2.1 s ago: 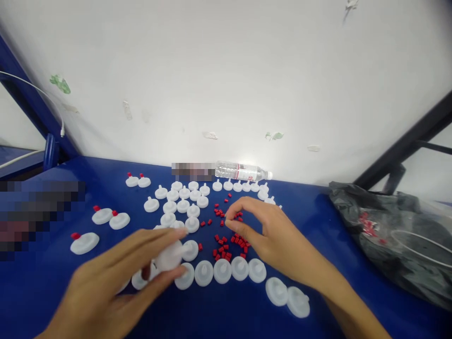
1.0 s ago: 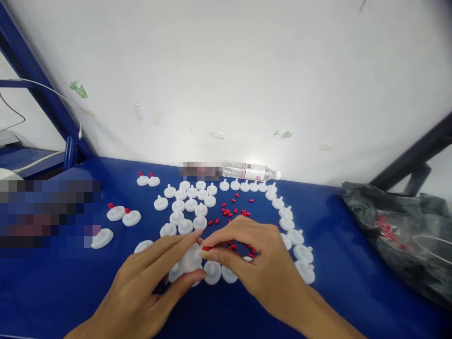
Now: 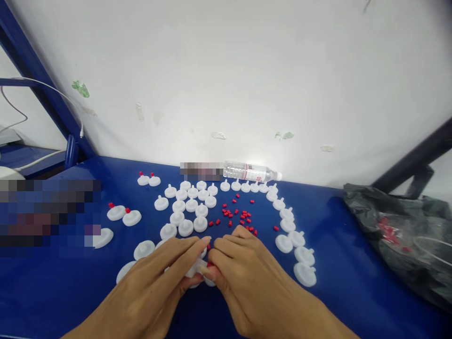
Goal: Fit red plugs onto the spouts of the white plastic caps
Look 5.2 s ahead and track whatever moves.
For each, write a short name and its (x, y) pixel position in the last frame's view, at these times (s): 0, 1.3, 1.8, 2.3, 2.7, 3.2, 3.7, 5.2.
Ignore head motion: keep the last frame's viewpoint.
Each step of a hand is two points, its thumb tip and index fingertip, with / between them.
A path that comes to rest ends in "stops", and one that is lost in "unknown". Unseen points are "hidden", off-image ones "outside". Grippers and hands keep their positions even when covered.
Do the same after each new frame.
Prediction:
white plastic spout cap: (198, 265) (88, 197) (95, 223) (97, 221) (106, 216) hidden hidden hidden
small red plug: (210, 265) (98, 190) (82, 215) (114, 182) stops
white cap with red plug: (102, 237) (102, 237) (102, 237) (102, 237) (111, 227) hidden hidden (128, 196)
white cap with red plug: (132, 218) (132, 218) (132, 218) (132, 218) (132, 217) (145, 188) hidden hidden
left hand: (185, 273)/(207, 245) (102, 191)/(99, 189) (94, 204)/(95, 216) (103, 241)/(102, 197) (131, 219)/(131, 201) (142, 192)/(141, 186) (178, 165)/(171, 172) unknown
right hand: (213, 262)/(212, 281) (229, 239)/(244, 268) (232, 233)/(246, 261) (230, 235)/(243, 262) (229, 236)/(242, 262) (237, 221)/(249, 245) (264, 188)/(260, 193) (261, 193)/(254, 192)

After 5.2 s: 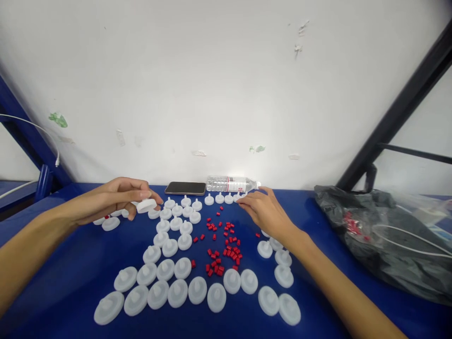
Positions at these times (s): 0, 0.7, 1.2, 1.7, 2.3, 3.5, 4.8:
white plastic spout cap: hidden (151, 194) (186, 217) (191, 231) (193, 229) (170, 205) (148, 204)
small red plug: hidden hidden (212, 217) (204, 227) (209, 226) (182, 206) hidden
right hand: (242, 204)/(237, 204) (249, 196)/(244, 199) (217, 219)/(213, 219) (209, 229)/(204, 231) (211, 226)/(207, 228) (213, 222)/(215, 243) (222, 221)/(235, 241)

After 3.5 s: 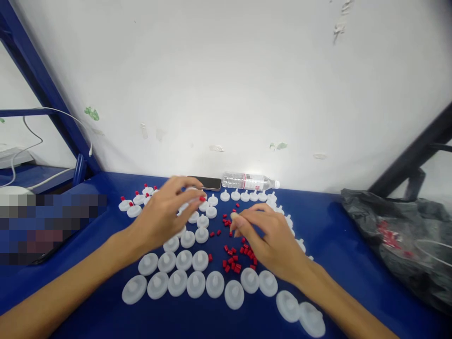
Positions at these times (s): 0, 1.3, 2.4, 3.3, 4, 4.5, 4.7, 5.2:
white plastic spout cap: (194, 197) (168, 194) (173, 196) stops
small red plug: (203, 199) hidden hidden hidden (171, 189) stops
white plastic spout cap: (174, 203) (174, 203) (162, 188) (187, 188) (210, 215) (218, 228) stops
small red plug: hidden hidden (277, 236) hidden (249, 210) (236, 224) (235, 225) hidden
left hand: (198, 199)/(205, 197) (171, 186)/(170, 184) (176, 177)/(164, 183) (193, 194)/(195, 181) (216, 225)/(220, 205) (226, 239)/(231, 223) (225, 238)/(229, 217) (227, 241)/(232, 215)
right hand: (234, 217)/(235, 239) (243, 217)/(255, 239) (268, 197)/(264, 199) (278, 233)/(278, 236) (253, 213)/(248, 213) (230, 228)/(232, 225) (228, 228)/(229, 226) (232, 222)/(234, 237)

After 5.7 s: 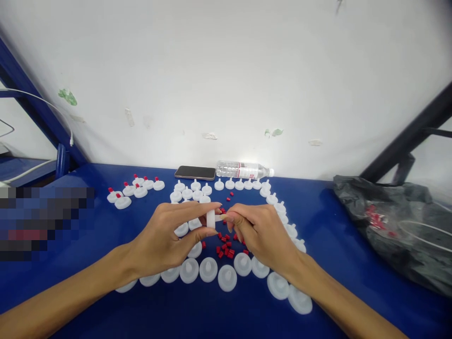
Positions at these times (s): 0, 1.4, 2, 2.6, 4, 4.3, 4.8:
white plastic spout cap: (211, 218) (213, 215) (156, 178) (158, 192) hidden hidden hidden
small red plug: hidden (225, 213) (165, 174) hidden hidden hidden hidden
white plastic spout cap: (176, 196) (176, 196) (176, 196) (176, 196) (150, 187) (165, 193) (166, 186)
left hand: (212, 229)/(225, 204) (209, 221)/(223, 208) (166, 181)/(164, 176) (164, 192)/(169, 184) (160, 181)/(168, 178) (180, 186)/(176, 181) (177, 178)/(183, 182)
right hand: (227, 211)/(231, 235) (217, 203)/(228, 231) (246, 185)/(249, 210) (244, 190)/(247, 214) (249, 202)/(248, 205) (245, 203)/(243, 205) (242, 204)/(239, 204)

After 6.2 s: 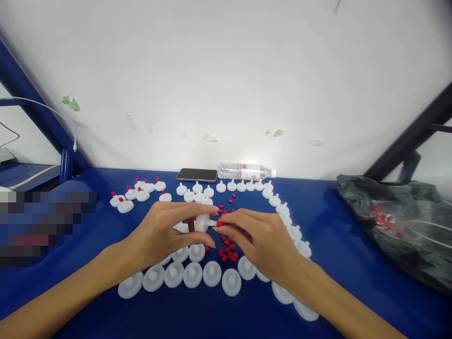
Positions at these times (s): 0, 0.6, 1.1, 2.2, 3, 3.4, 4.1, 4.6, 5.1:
white plastic spout cap: (202, 223) (208, 223) (209, 227) (168, 184) (168, 190) (169, 192) hidden hidden (168, 191)
small red plug: (220, 224) (224, 224) (224, 227) (165, 177) (164, 183) hidden hidden hidden hidden
white plastic spout cap: (182, 190) (182, 190) (182, 190) (182, 190) (182, 190) (182, 190) (182, 190) (180, 189) (162, 176)
left hand: (213, 245)/(223, 213) (214, 241)/(224, 213) (219, 247)/(227, 223) (173, 187)/(171, 180) (173, 193)/(172, 188) (176, 193)/(174, 192) (177, 189)/(183, 181) (180, 186)/(178, 186) (169, 162)/(168, 171)
right hand: (220, 226)/(218, 227) (235, 220)/(231, 238) (230, 224)/(225, 234) (260, 181)/(237, 192) (262, 183)/(241, 194) (262, 181)/(245, 193) (255, 180)/(244, 195) (249, 194)/(241, 203) (246, 213)/(243, 215)

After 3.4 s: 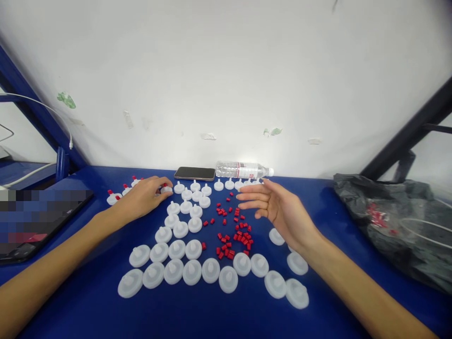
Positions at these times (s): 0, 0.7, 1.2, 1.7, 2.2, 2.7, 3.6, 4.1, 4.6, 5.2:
white plastic spout cap: (179, 187) (179, 187) (178, 187) (159, 174) (160, 176) (186, 202) (202, 220) (201, 220) (204, 226) (205, 232)
small red plug: hidden hidden hidden hidden hidden (231, 199) (221, 218) (221, 217) (222, 224) (222, 232)
left hand: (173, 192)/(172, 190) (174, 187)/(181, 180) (177, 184)/(175, 185) (165, 160)/(165, 169) (171, 171)/(169, 176) (192, 203)/(201, 190) (201, 225)/(209, 209) (199, 224)/(209, 208) (203, 237)/(213, 215) (205, 242)/(218, 219)
right hand: (259, 179)/(241, 191) (252, 178)/(241, 193) (246, 192)/(238, 201) (243, 211)/(240, 213) (244, 208)/(241, 212) (234, 205)/(230, 198) (218, 223)/(215, 219) (217, 221)/(215, 221) (225, 220)/(228, 241) (233, 225)/(226, 244)

